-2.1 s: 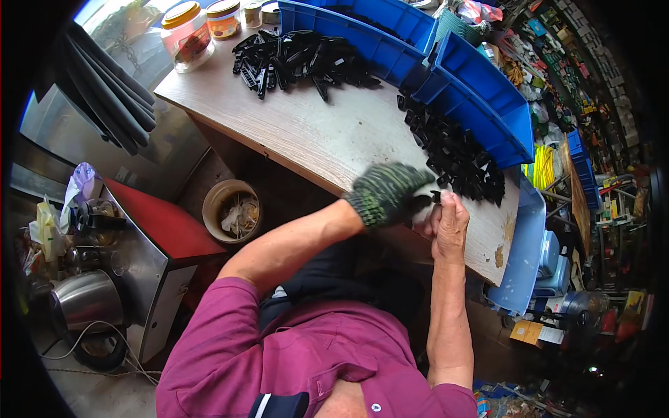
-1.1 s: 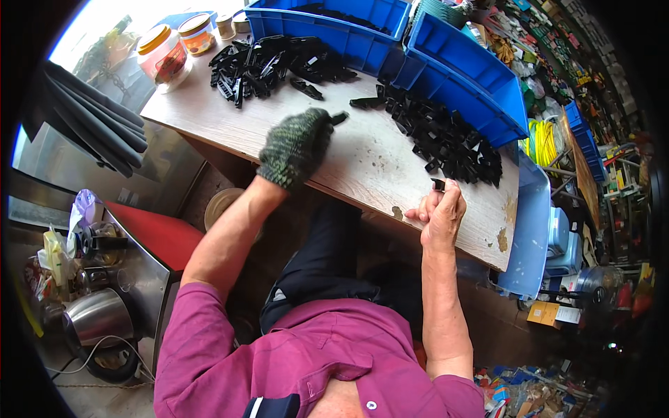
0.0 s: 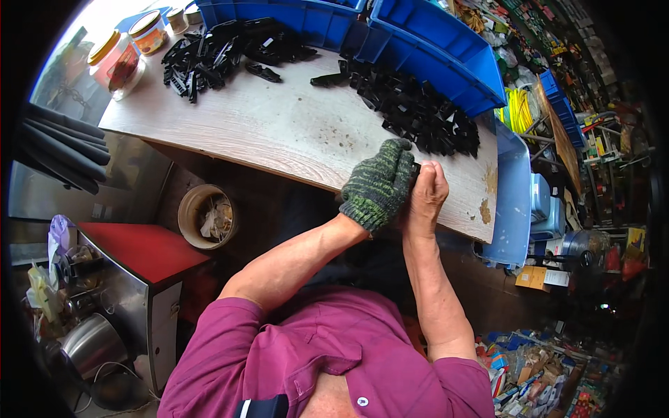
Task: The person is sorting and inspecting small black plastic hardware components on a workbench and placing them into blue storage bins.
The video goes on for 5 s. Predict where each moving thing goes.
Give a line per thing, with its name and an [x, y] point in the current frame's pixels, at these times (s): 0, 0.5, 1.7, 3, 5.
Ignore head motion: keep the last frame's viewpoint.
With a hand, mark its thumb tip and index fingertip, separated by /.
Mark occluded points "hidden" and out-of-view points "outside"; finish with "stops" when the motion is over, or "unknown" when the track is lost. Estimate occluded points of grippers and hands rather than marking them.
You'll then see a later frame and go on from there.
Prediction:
small black plastic clip: [416, 167] [458, 171] hidden hidden hidden
long black plastic piece: [430, 165] [450, 166] hidden hidden hidden
long black plastic piece: [327, 79] hidden [346, 118] [346, 117] hidden
left hand: [407, 174]/[404, 152] [340, 77]/[329, 69] [345, 122]/[343, 110] [354, 132]/[345, 112] [295, 95]/[287, 80]
right hand: [427, 162]/[420, 177] [470, 168]/[457, 182] [421, 142]/[429, 142] [420, 152]/[412, 172] [488, 171]/[481, 179]

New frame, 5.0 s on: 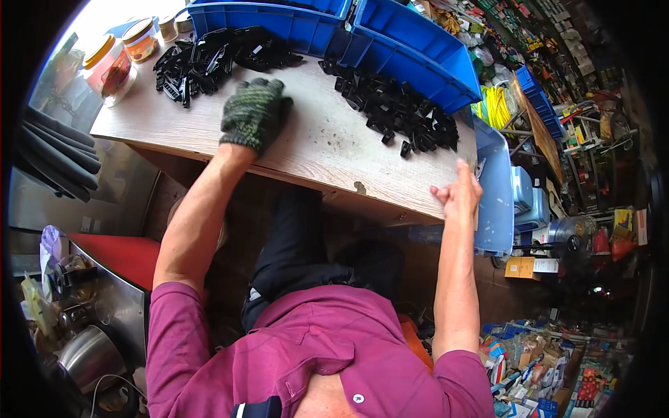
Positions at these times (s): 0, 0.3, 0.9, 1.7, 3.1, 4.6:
long black plastic piece: hidden [322, 113] [313, 120] [323, 114] [444, 161] hidden
small black plastic clip: [406, 149] [407, 150] [396, 161] [400, 162] [452, 167] hidden
left hand: [282, 100]/[274, 86] [313, 124]/[319, 108] [385, 158]/[391, 140] [320, 118]/[308, 113] [395, 168]/[391, 153] [403, 143]/[403, 131]
right hand: [468, 161]/[462, 170] [412, 147]/[414, 155] [399, 156]/[394, 166] [411, 153]/[401, 166] [460, 161]/[451, 172] [410, 149]/[404, 154]

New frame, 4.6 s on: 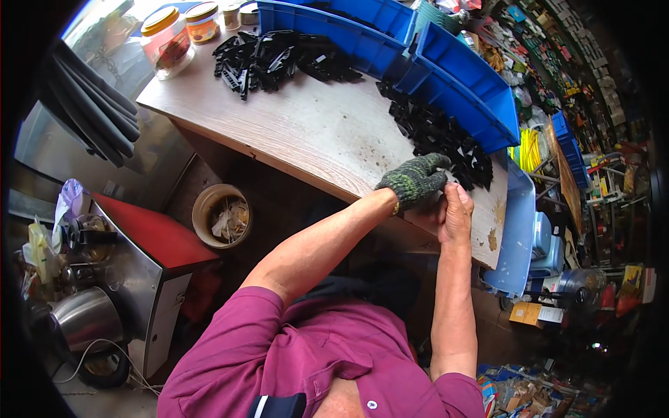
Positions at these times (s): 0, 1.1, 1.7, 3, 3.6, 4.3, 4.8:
long black plastic piece: hidden hidden hidden hidden [330, 124] [381, 156] [414, 181]
left hand: [443, 175]/[444, 163] [442, 173]/[437, 172] [438, 173]/[434, 164] [313, 111]/[327, 88] [321, 132]/[327, 112] [328, 120]/[329, 106] [408, 184]/[406, 173]
right hand: [448, 181]/[441, 185] [447, 182]/[445, 181] [447, 178]/[443, 185] [453, 181]/[441, 196] [453, 180]/[441, 194] [453, 182]/[442, 195] [461, 186]/[442, 195]

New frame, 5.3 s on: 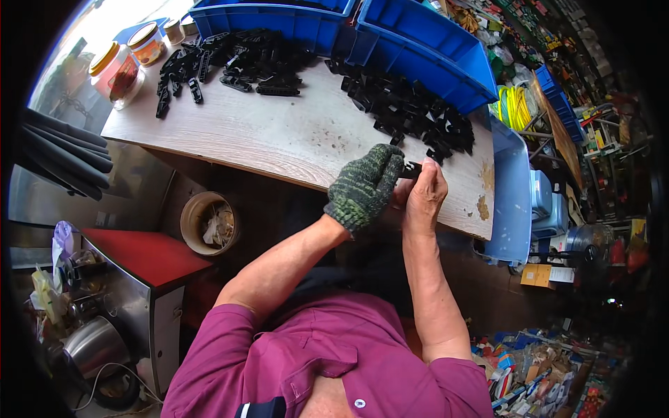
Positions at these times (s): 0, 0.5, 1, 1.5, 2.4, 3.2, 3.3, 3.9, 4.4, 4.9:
small black plastic clip: [415, 168] [463, 178] [494, 186] hidden hidden hidden hidden hidden hidden hidden
long black plastic piece: [405, 170] [416, 177] [492, 177] hidden hidden hidden hidden hidden hidden hidden
long black plastic piece: [278, 90] [278, 90] [288, 98] [291, 103] [314, 118] [320, 130] [321, 131] [327, 140] [361, 148] [404, 175]
small black plastic clip: hidden hidden [433, 155] [433, 155] hidden [404, 166] [407, 164] [410, 170] [417, 167] [414, 172]
left hand: [393, 163]/[394, 155] [401, 172]/[398, 155] [272, 104]/[273, 92] [281, 101]/[272, 101] [392, 172]/[403, 148] [342, 140]/[349, 117] [316, 128]/[328, 106] [313, 138]/[328, 124] [350, 153]/[350, 138] [398, 174]/[401, 159]
right hand: [427, 160]/[413, 170] [432, 161]/[421, 174] [509, 182]/[500, 187] [437, 158]/[440, 162] [412, 163]/[408, 167] [414, 158]/[406, 175] [418, 156]/[408, 171] [422, 161]/[413, 177] [430, 160]/[415, 175] [428, 163]/[416, 175]

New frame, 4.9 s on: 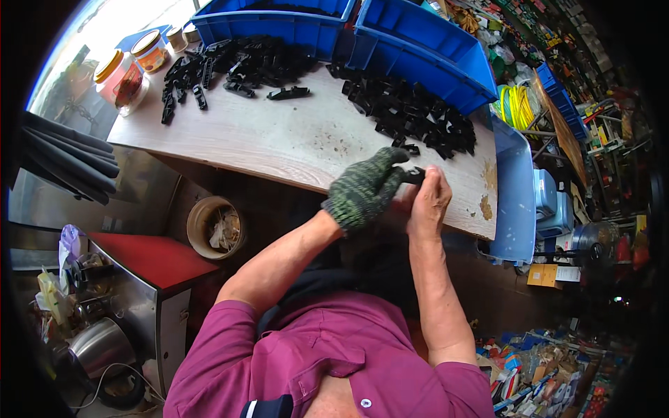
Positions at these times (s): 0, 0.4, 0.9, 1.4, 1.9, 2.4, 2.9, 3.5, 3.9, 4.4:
long black plastic piece: [289, 93] [289, 93] [312, 104] [335, 123] [339, 126] [328, 123] [328, 123] [342, 127] [377, 159] [398, 170]
small black plastic clip: hidden hidden hidden hidden [445, 156] [431, 163] [417, 164] [397, 165] [414, 164] [408, 170]
left hand: [402, 176]/[404, 161] [409, 178]/[408, 155] [303, 108]/[300, 99] [329, 127]/[331, 112] [333, 134]/[339, 125] [385, 171]/[377, 150] [398, 179]/[392, 166] [345, 133]/[339, 114] [372, 160]/[368, 151] [383, 175]/[387, 157]
right hand: [431, 165]/[419, 177] [440, 171]/[432, 185] [495, 169]/[492, 175] [440, 154]/[449, 155] [436, 157]/[447, 154] [430, 152]/[431, 158] [409, 155]/[407, 160] [408, 153]/[400, 171] [425, 161]/[417, 175] [420, 164]/[411, 177]

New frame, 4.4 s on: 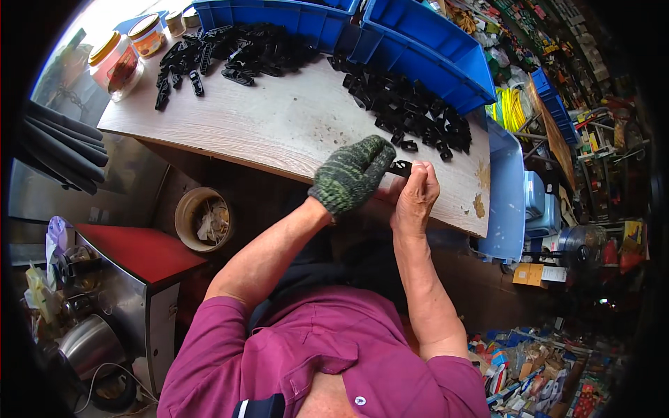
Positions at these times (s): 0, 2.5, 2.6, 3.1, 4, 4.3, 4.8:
small black plastic clip: [445, 153] [448, 158] [438, 162] [418, 158] [422, 164] [417, 167] [420, 170]
long black plastic piece: [238, 76] [238, 76] [238, 76] [238, 76] [397, 166] [410, 172] [411, 171]
left hand: [382, 171]/[386, 153] [357, 141]/[363, 123] [390, 157]/[401, 136] [413, 157]/[414, 146] [384, 167]/[384, 155] [398, 171]/[398, 160] [395, 170]/[400, 154]
right hand: [419, 162]/[410, 174] [448, 155]/[450, 161] [442, 161]/[440, 169] [426, 157]/[412, 157] [435, 157]/[425, 176] [432, 160]/[419, 172] [433, 166]/[422, 175]

